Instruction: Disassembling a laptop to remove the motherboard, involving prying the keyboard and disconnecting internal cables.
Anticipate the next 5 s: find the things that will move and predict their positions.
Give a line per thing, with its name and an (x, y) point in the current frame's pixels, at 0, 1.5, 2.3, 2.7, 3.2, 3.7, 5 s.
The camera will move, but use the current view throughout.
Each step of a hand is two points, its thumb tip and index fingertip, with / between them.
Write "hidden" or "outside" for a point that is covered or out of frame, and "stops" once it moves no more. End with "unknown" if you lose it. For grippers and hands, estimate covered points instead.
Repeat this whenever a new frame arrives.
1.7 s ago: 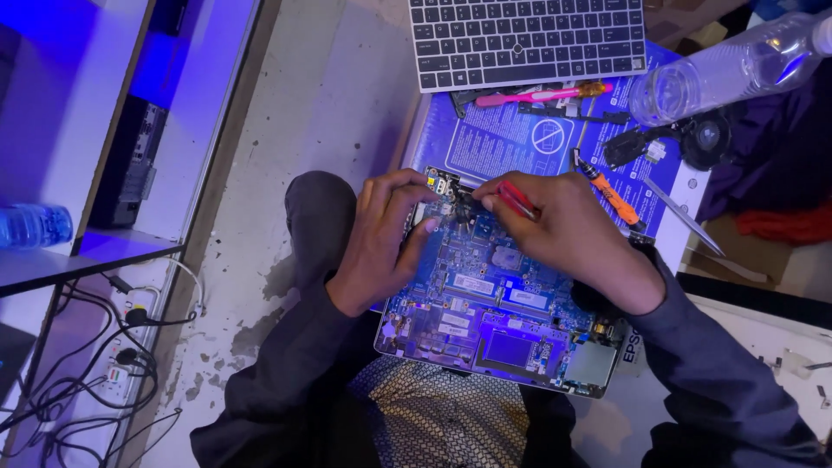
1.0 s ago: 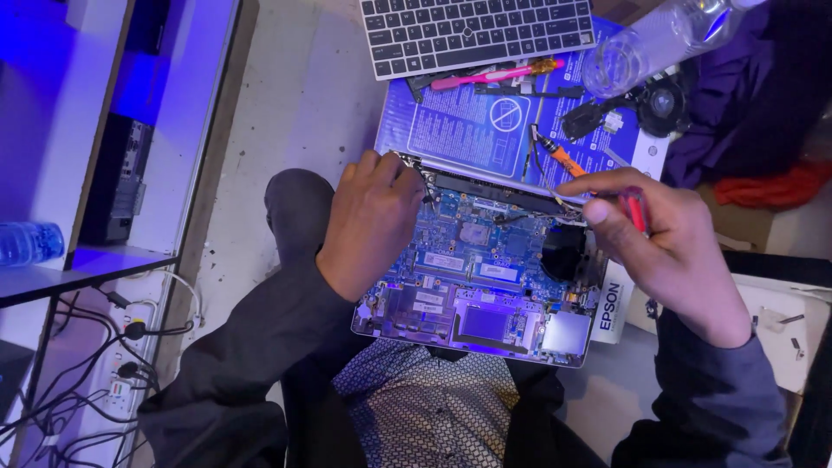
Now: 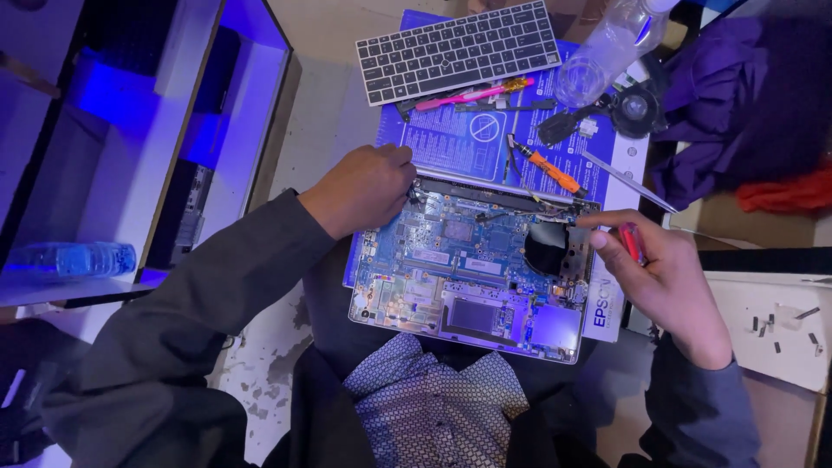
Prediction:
open silver laptop chassis: (472, 268) (478, 263) (478, 263) (477, 257) (479, 257) stops
red-handled screwdriver: (629, 242) (597, 266) (554, 293) (558, 291) (563, 292) (562, 297) (560, 308)
left hand: (398, 189)/(396, 190) (370, 230)/(364, 226) (392, 274)/(367, 254) (392, 267)/(383, 252) (387, 275)/(379, 271) (394, 268)/(374, 268) (380, 264)/(364, 261)
right hand: (594, 236)/(579, 228) (568, 271)/(565, 251) (527, 305)/(547, 274) (526, 303)/(546, 279) (529, 306)/(548, 279) (531, 308)/(544, 272) (529, 311)/(545, 281)

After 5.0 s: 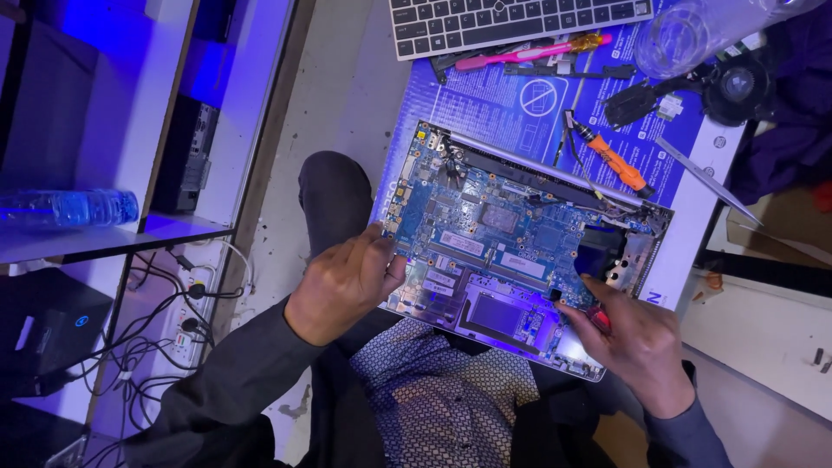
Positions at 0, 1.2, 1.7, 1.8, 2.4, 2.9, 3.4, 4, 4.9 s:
red-handled screwdriver: (599, 319) (618, 316) (620, 327) (619, 327) (624, 327) (619, 335) (623, 336) (635, 338) (643, 347)
left hand: (400, 254)/(382, 252) (370, 245)/(377, 227) (364, 274)/(373, 245) (366, 271)/(374, 244) (387, 277)/(372, 247) (398, 246)/(389, 232) (410, 242)/(396, 232) (408, 240)/(395, 230) (402, 244)/(394, 236)
right hand: (562, 316)/(586, 285) (573, 317)/(597, 289) (567, 312)/(595, 286) (567, 313)/(595, 286) (568, 312)/(593, 286) (566, 317)/(594, 289) (567, 316)/(595, 290) (579, 329)/(617, 292) (594, 354)/(623, 314)

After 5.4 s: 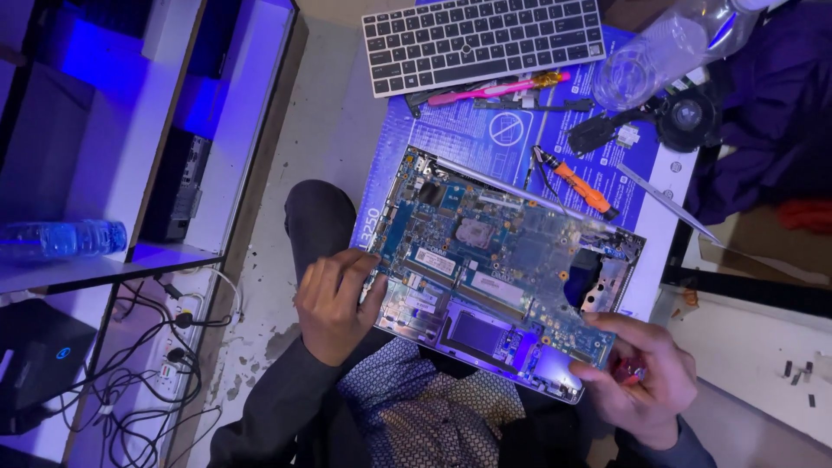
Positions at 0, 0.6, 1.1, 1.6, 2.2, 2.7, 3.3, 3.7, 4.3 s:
blue laptop motherboard: (473, 248) (495, 266) (465, 304) (284, 298) (289, 285) (264, 288) (241, 293) (243, 290) (249, 284)
open silver laptop chassis: (497, 276) (497, 276) (497, 276) (497, 276) (497, 276) (480, 275) (490, 300) (472, 185) (446, 83)
red-handled screwdriver: (629, 371) (682, 406) (647, 438) (648, 444) (614, 423) (577, 406) (618, 463) (592, 369) (606, 191)
left hand: (382, 268)/(374, 261) (381, 300)/(372, 280) (337, 297)/(366, 271) (182, 348)/(202, 305) (196, 336)/(215, 291) (175, 344)/(192, 302) (158, 353)/(174, 310) (158, 353)/(176, 304) (158, 347)/(176, 292)
right hand: (574, 373)/(599, 318) (638, 407)/(658, 346) (607, 415)/(608, 375) (628, 417)/(612, 378) (607, 402)/(591, 402) (555, 377)/(552, 384) (599, 425)/(584, 405) (568, 334)/(564, 336) (568, 165)/(577, 179)

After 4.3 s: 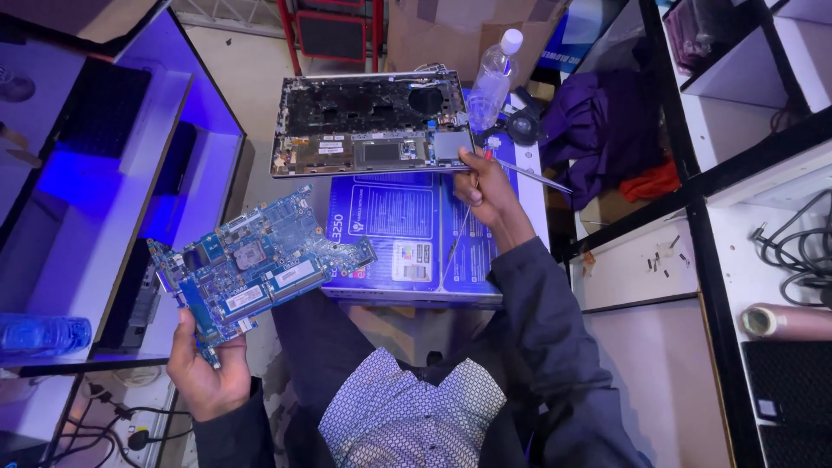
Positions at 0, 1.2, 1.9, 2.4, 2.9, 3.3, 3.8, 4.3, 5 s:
blue laptop motherboard: (251, 265) (300, 147) (347, 133) (363, 137) (363, 127) (345, 129) (387, 259) stops
open silver laptop chassis: (372, 125) (398, 125) (398, 125) (403, 118) (407, 114) (408, 113) (399, 120) stops
red-handled screwdriver: (485, 162) (508, 185) (505, 177) (492, 125) (504, 109) stops
orange screwdriver: hidden (492, 183) (504, 178) (486, 205) stops
left hand: (183, 311)/(189, 284) (240, 178)/(249, 178) (277, 150)/(288, 148) (293, 142)/(299, 138) (291, 131)/(297, 126) (267, 150)/(279, 137) (317, 260)/(321, 259) (396, 226)/(403, 198) (380, 166)/(386, 160)
right hand: (458, 152)/(466, 161) (495, 187)/(494, 187) (495, 176)/(501, 174) (481, 132)/(482, 137) (485, 113)/(493, 116) (491, 112)/(490, 102) (490, 114)/(491, 115) (493, 112)/(492, 103) (493, 115)/(490, 105)

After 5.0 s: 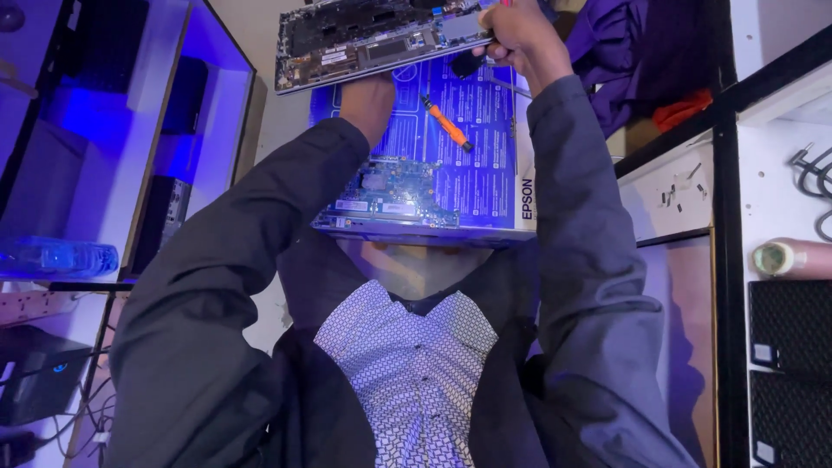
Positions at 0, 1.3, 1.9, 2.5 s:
open silver laptop chassis: (383, 34) (376, 54) (368, 52) (367, 55)
red-handled screwdriver: (504, 5) (490, 103) (511, 147) (617, 150)
pink toothbrush with yellow head: hidden (281, 62) (273, 59) (224, 131)
left hand: (374, 91)/(380, 84) (295, 88)/(294, 96) (291, 85)/(297, 96) (241, 154)/(258, 159)
right hand: (486, 18)/(484, 6) (475, 103)/(486, 103) (491, 156)/(508, 154) (649, 115)/(615, 119)

